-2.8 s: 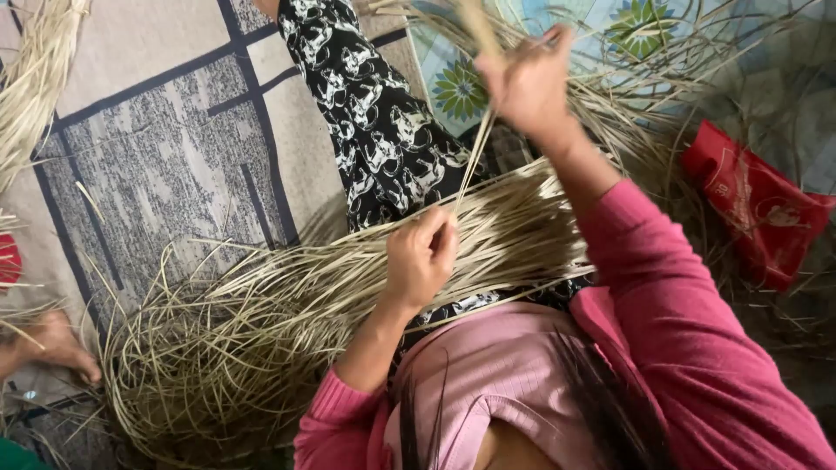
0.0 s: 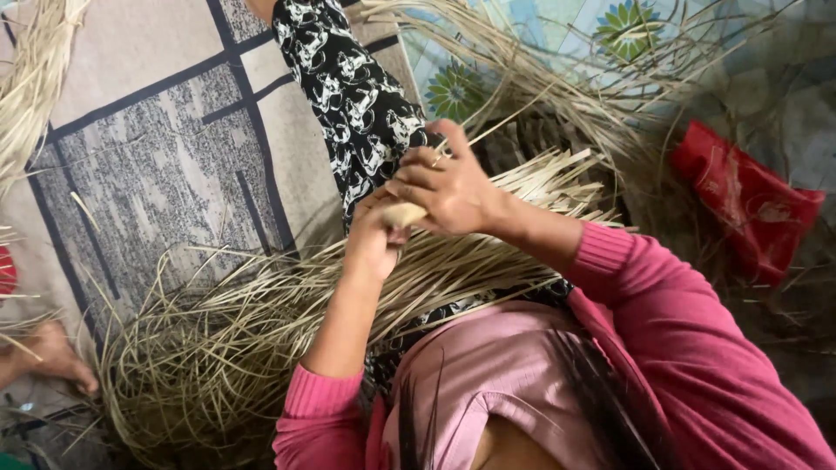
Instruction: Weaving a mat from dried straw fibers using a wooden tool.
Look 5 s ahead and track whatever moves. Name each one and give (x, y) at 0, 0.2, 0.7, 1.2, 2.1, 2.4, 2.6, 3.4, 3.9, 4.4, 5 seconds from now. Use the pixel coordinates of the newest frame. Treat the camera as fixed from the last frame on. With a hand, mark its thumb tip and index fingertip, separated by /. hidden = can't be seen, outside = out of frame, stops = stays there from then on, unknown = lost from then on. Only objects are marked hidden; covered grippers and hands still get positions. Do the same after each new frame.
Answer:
flat wooden scraping tool: (406, 214) (405, 201) (515, 0) outside outside (455, 127) (429, 190) outside (441, 131) (505, 52) (521, 20)
few long straw strands: (451, 150) (448, 146) (448, 149) (431, 164) (461, 148) (421, 192) (418, 215) (436, 165) (428, 196) (430, 186) (453, 164)
left hand: (401, 193)/(404, 199) (402, 201)/(403, 210) (397, 239)/(401, 245) (382, 223)/(395, 233) (392, 246)/(398, 256) (403, 209)/(416, 217) (406, 206)/(417, 217) (399, 234)/(411, 250) (419, 213)/(432, 222) (408, 229)/(423, 239) (408, 244)/(422, 255)
right hand: (390, 206)/(401, 187) (389, 191)/(411, 186) outside outside outside (465, 110)/(468, 139) (402, 190)/(423, 192) outside/(525, 25) (413, 133)/(428, 137) (501, 29)/(480, 61) (500, 13)/outside

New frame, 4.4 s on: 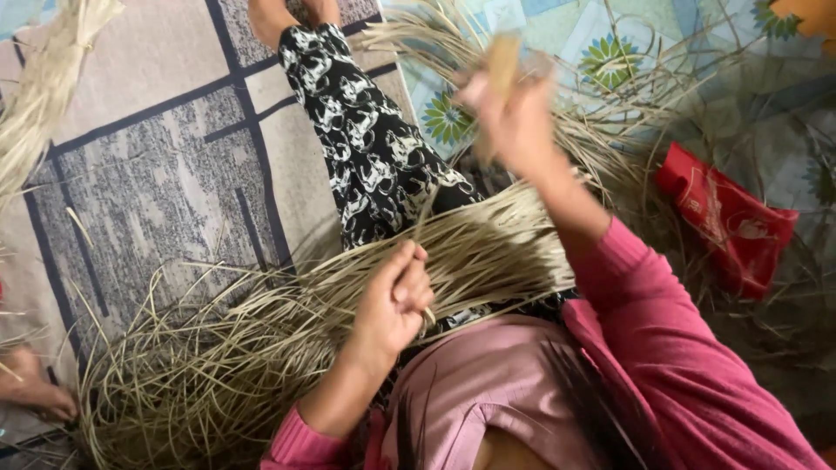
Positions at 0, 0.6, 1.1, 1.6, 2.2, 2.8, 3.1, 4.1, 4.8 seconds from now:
flat wooden scraping tool: (498, 85) (511, 57) (405, 212) (437, 130) (392, 216) (396, 210) (504, 36) (443, 111) (396, 209)
few long straw strands: (430, 206) (451, 186) (409, 251) (422, 228) (399, 252) (410, 250) (447, 180) (408, 221) (355, 213)
left hand: (408, 248)/(423, 257) (409, 261)/(423, 271) (418, 261)/(411, 264) (398, 284)/(403, 289) (397, 263)/(399, 257) (413, 264)/(410, 268) (396, 269)/(395, 279) (370, 287)/(378, 284) (430, 247)/(416, 215)
right hand: (494, 65)/(475, 93) (493, 51)/(507, 16) (398, 231)/(416, 234) (427, 122)/(419, 106) (382, 236)/(403, 232) (385, 216)/(388, 199) (515, 23)/(512, 19) (434, 109)/(429, 79) (392, 218)/(410, 214)

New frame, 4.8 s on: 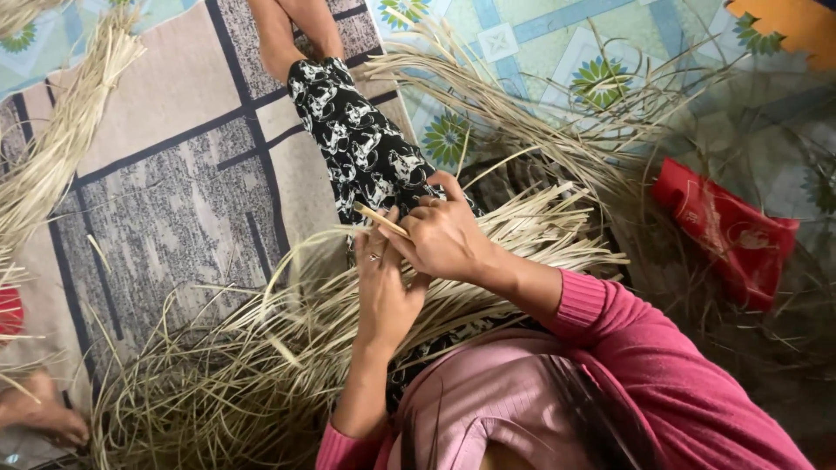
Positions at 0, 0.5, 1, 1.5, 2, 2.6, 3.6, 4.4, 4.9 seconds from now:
flat wooden scraping tool: (391, 226) (393, 233) (501, 57) (412, 217) (502, 59) (449, 163) (466, 171) (464, 249) (465, 257)
few long straw strands: (353, 231) (401, 254) (469, 197) (415, 253) (468, 200) (387, 219) (442, 233) (425, 252) (439, 276)
left hand: (426, 261)/(412, 230) (420, 263)/(428, 281) (434, 289)/(439, 299) (423, 251)/(424, 243) (438, 280)/(443, 286) (383, 232)/(401, 237) (439, 259)/(451, 266) (415, 261)/(426, 267) (432, 267)/(438, 275)
right hand: (387, 234)/(405, 230) (392, 240)/(418, 237) (495, 49)/(503, 32) (401, 231)/(414, 228) (475, 70)/(504, 95) (451, 179)/(440, 170) (452, 148)/(461, 168) (476, 265)/(414, 232) (427, 269)/(431, 254)

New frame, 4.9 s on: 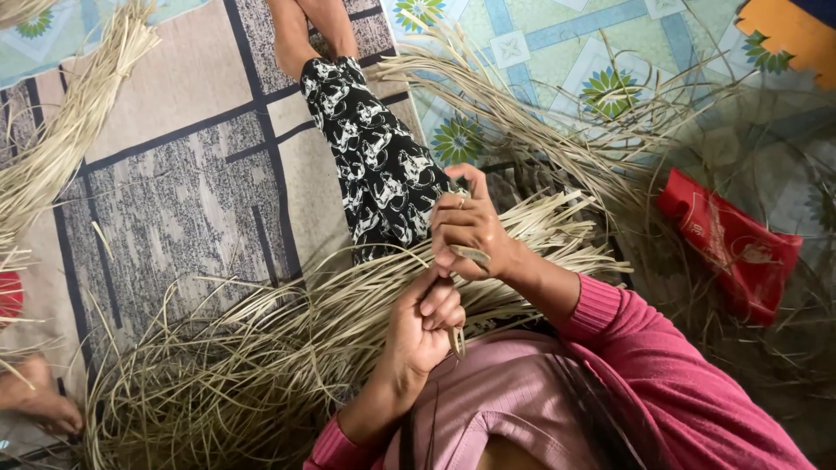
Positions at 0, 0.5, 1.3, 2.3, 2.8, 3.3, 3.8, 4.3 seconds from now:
flat wooden scraping tool: (470, 256) (477, 172) (552, 180) (502, 147) (604, 60) (534, 159) (462, 243) (467, 176)
few long straw strands: (443, 274) (455, 233) (431, 232) (469, 233) (519, 201) (425, 197) (449, 257) (452, 234)
left hand: (435, 267)/(441, 274) (441, 264)/(456, 269) (417, 261)/(429, 262) (454, 265)/(467, 267) (465, 274)/(483, 280) (420, 246)/(430, 246) (441, 255)/(436, 274) (446, 250)/(456, 249)
right hand: (434, 264)/(437, 252) (450, 157)/(466, 175) (545, 153)/(497, 133) (474, 147)/(482, 158) (589, 51)/(576, 70) (523, 159)/(492, 136) (437, 252)/(447, 244) (432, 178)/(451, 188)

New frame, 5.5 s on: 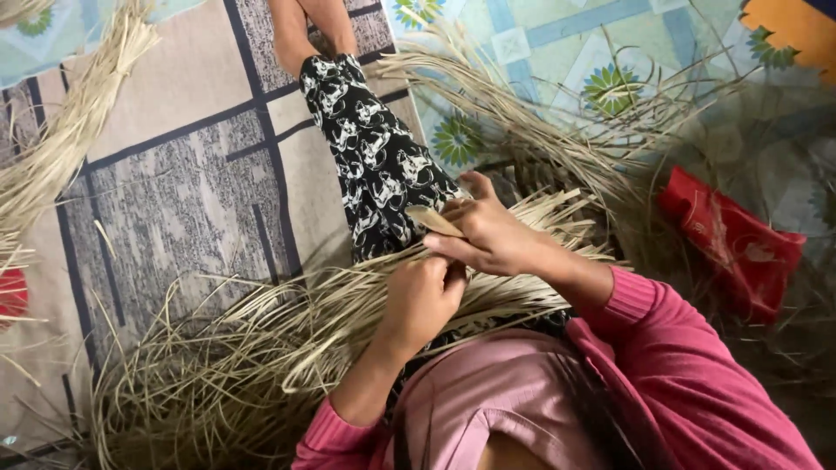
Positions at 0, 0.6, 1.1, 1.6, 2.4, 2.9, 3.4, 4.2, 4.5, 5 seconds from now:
flat wooden scraping tool: (438, 225) (466, 153) (623, 108) (392, 289) (379, 266) (399, 215) (430, 187) (437, 226) (428, 244) (570, 140)
few long straw strands: (447, 261) (461, 240) (331, 220) (310, 260) (190, 277) (230, 356) (258, 297) (411, 240) (415, 255) (382, 235)
left hand: (458, 270)/(451, 283) (460, 265)/(461, 278) (327, 264)/(344, 265) (202, 237)/(208, 217) outside unknown
right hand: (432, 244)/(455, 254) (444, 161)/(455, 159) (629, 74)/(606, 99) (359, 262)/(345, 322) (353, 252)/(346, 293) (390, 245)/(370, 248) (430, 196)/(427, 170) (453, 232)/(455, 225) (449, 247)/(455, 238) (557, 147)/(552, 133)

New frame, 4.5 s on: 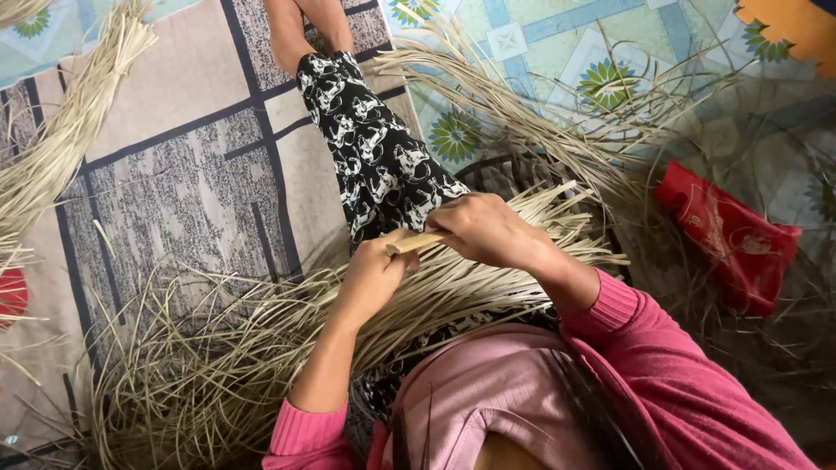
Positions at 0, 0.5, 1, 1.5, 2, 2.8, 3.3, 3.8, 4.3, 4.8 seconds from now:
flat wooden scraping tool: (421, 242) (561, 132) (579, 190) (575, 178) (586, 184) (600, 194) (635, 143) (519, 192) (570, 104) (544, 62)
few long straw strands: (408, 253) (372, 234) (329, 329) hidden hidden hidden hidden hidden hidden hidden
loose bundle of dried straw: (533, 120) (533, 120) (533, 120) (533, 120) (533, 120) (533, 120) (533, 120) (533, 120) (548, 89) (494, 67)
left hand: (417, 248)/(426, 261) (180, 342)/(192, 319) (134, 441)/(126, 421) (386, 245)/(385, 221) (465, 249)/(458, 216) (474, 254)/(468, 230) (484, 284)/(488, 250) (491, 305)/(475, 250) (490, 301)/(474, 248) (472, 161)/(466, 149)
right hand: (442, 244)/(448, 235) (548, 139)/(543, 125) (557, 211)/(555, 208) (564, 196)/(568, 201) (569, 202)/(565, 200) (577, 210)/(590, 212) (615, 151)/(622, 156) (506, 199)/(502, 205) (555, 127)/(552, 129) (531, 70)/(529, 79)

